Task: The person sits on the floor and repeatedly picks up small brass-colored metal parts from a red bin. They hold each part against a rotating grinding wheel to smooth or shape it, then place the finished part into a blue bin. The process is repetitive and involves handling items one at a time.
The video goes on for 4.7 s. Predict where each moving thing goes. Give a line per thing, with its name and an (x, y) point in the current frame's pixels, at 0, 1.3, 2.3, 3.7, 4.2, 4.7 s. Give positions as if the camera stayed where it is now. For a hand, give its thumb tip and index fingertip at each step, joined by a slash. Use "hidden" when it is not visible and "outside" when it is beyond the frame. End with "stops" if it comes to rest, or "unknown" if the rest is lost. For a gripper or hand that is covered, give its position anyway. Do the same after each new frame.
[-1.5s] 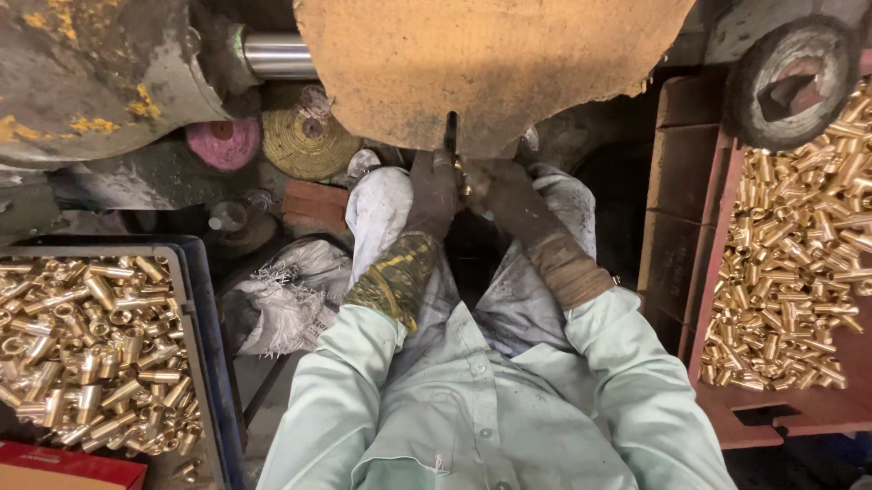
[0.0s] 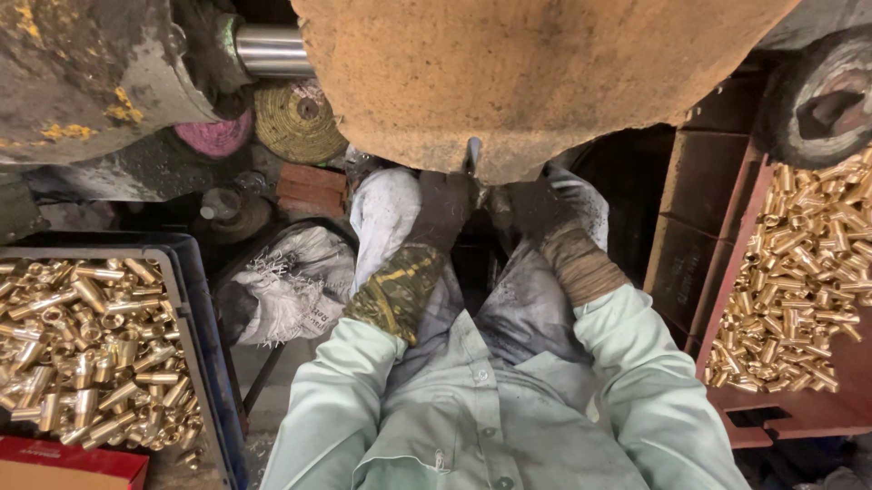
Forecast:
brass T-shaped fitting: (480, 195) (465, 194) hidden (457, 166) (477, 284) (469, 181)
left hand: (464, 166)/(456, 137) (445, 156)/(442, 143) (455, 146)/(451, 124) (450, 142)/(452, 140) (458, 237)/(454, 229) (471, 172)/(459, 158)
right hand: (522, 203)/(526, 192) (480, 201)/(476, 187) (481, 195)/(489, 200) (479, 178)/(466, 179) (498, 304)/(478, 267) (482, 202)/(477, 184)

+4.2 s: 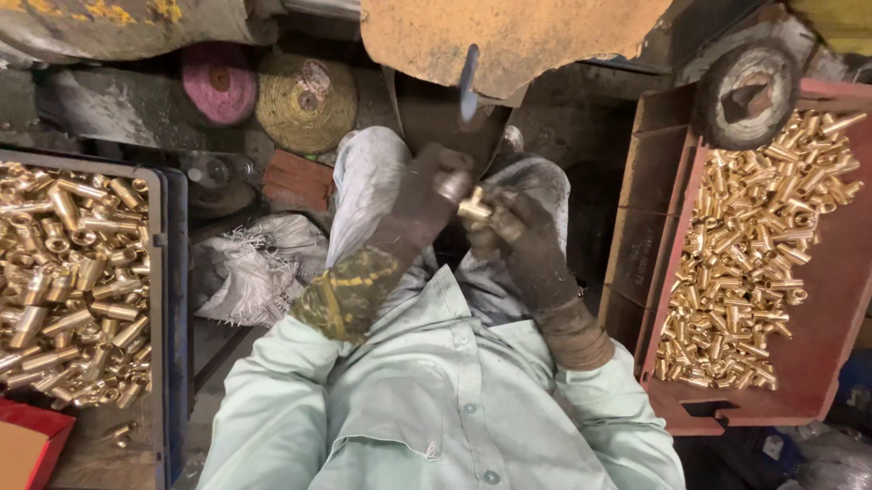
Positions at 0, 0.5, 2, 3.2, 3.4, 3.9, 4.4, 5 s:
brass T-shaped fitting: (474, 207) (467, 153) (468, 148) (475, 224) (469, 245) (465, 240) (459, 248) (465, 253)
reddish-brown polishing compound piece: (748, 101) (748, 101) (748, 101) (748, 101) (748, 101) (748, 101) (665, 121) (570, 144)
left hand: (460, 167)/(457, 164) (468, 152)/(458, 140) (473, 138)/(460, 124) (441, 175)/(468, 178) (432, 195)/(454, 187) (462, 249)/(459, 232) (452, 236)/(475, 241) (435, 239)/(471, 248)
right hand: (494, 211)/(478, 184) (479, 162)/(475, 150) (476, 154)/(484, 127) (472, 257)/(489, 190) (462, 281)/(476, 221) (460, 272)/(495, 223) (694, 134)/(723, 108) (548, 162)/(608, 93)

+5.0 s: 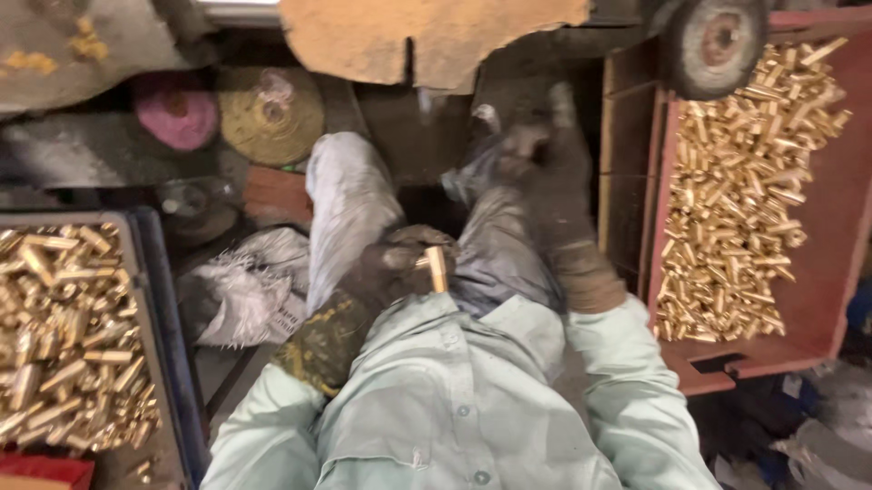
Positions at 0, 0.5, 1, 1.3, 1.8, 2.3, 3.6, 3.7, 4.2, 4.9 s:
brass T-shaped fitting: (435, 267) (435, 264) (433, 250) (465, 222) (435, 204) (431, 150) (427, 147) (427, 145) (422, 143) (439, 175)
reddish-brown polishing compound piece: (525, 143) (450, 126) (602, 82) (712, 50) stops
left hand: (401, 258)/(441, 260) (406, 262)/(437, 242) (408, 246)/(438, 230) (450, 216)/(460, 192) (428, 188)/(425, 177) (415, 122)/(420, 125) (418, 129)/(421, 125) (418, 128)/(418, 118) (423, 127)/(421, 110) (433, 183)/(424, 161)
right hand: (506, 163)/(557, 84) (457, 119)/(455, 120) (688, 41)/(720, 22) (510, 223)/(515, 153) (417, 237)/(411, 176) (418, 162)/(424, 170) (417, 157)/(417, 160) (420, 156)/(418, 150) (414, 140)/(417, 155) (426, 194)/(420, 181)

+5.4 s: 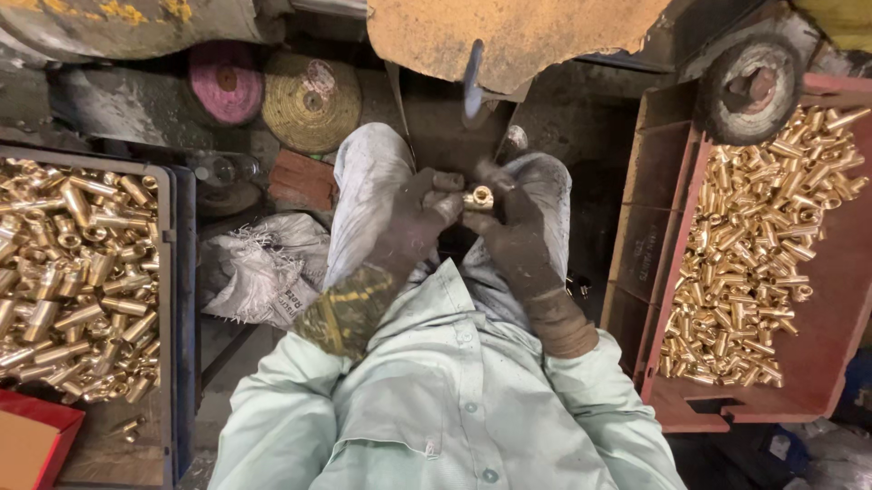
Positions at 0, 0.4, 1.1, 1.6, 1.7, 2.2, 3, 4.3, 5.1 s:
brass T-shaped fitting: (478, 199) (480, 147) (465, 137) (475, 144) (475, 145) (470, 140) (478, 133) (462, 154) (460, 123)
left hand: (461, 199)/(460, 188) (464, 140)/(463, 131) (457, 131)/(458, 134) (459, 125)/(460, 128) (462, 124)/(463, 126) (457, 124)/(461, 124) (464, 129)/(459, 113) (445, 157)/(444, 151) (457, 132)/(454, 131)
right hand: (470, 215)/(485, 170) (471, 155)/(495, 115) (469, 162)/(476, 161) (470, 159)/(479, 152) (469, 148)/(482, 141) (466, 150)/(487, 148) (469, 138)/(476, 114) (459, 165)/(459, 144) (468, 137)/(460, 133)

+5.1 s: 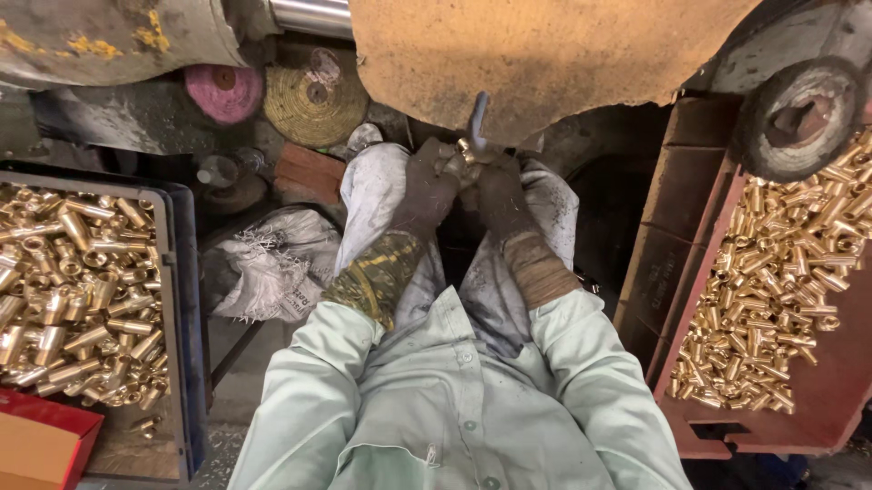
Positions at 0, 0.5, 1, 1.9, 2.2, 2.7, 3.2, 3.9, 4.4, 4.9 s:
brass T-shaped fitting: (466, 150) (407, 198) hidden hidden hidden hidden hidden hidden hidden hidden
reddish-brown polishing compound piece: (804, 121) (804, 121) (804, 121) (804, 121) (817, 131) (562, 231) (501, 184) (785, 141) hidden hidden
left hand: (462, 159)/(459, 158) (390, 211)/(388, 208) (78, 424)/(66, 428) unknown
right hand: (474, 165)/(465, 160) (458, 235)/(442, 219) (453, 247)/(445, 235) (789, 191)/(847, 155) (795, 143)/(847, 112) (538, 241)/(575, 192) (501, 180)/(521, 163) (743, 138)/(796, 119) (838, 254)/(847, 241) (677, 264)/(723, 229)

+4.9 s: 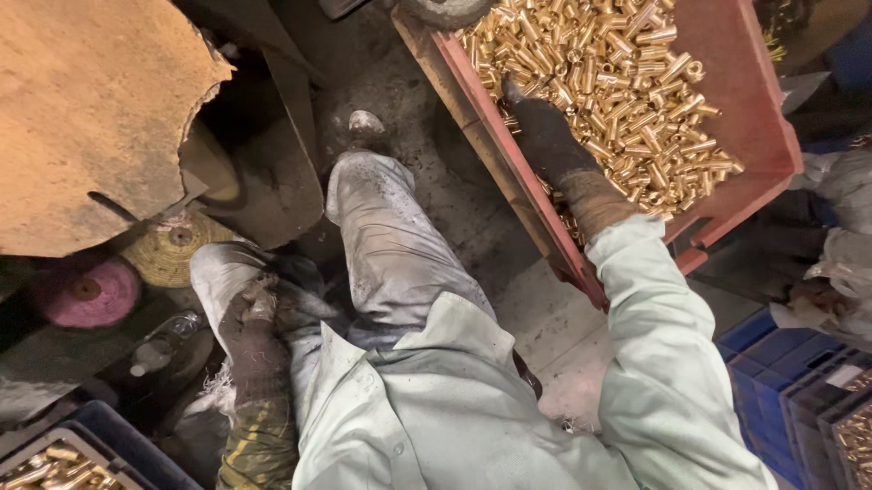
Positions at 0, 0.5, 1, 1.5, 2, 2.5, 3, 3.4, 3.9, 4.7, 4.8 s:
brass T-shaped fittings: hidden hidden (365, 254) (322, 274) (291, 319) (313, 282) (303, 285) (292, 310) (294, 301) (294, 298) (281, 296)
left hand: (264, 296)/(271, 284) (254, 300)/(260, 285) (357, 261)/(344, 234) (248, 316)/(271, 284) (271, 319)/(249, 271) (238, 343)/(237, 296) (241, 326)/(223, 290) (216, 324)/(222, 290) (201, 323)/(220, 283) (210, 339)/(258, 284) (209, 332)/(251, 291)
right hand: (504, 133)/(511, 76) (536, 100)/(538, 80) (366, 258)/(336, 232) (324, 291)/(307, 265) (293, 337)/(273, 300) (317, 292)/(303, 269) (301, 300)/(294, 289) (292, 326)/(283, 294) (297, 318)/(287, 287) (296, 309)/(280, 281) (286, 308)/(270, 277)

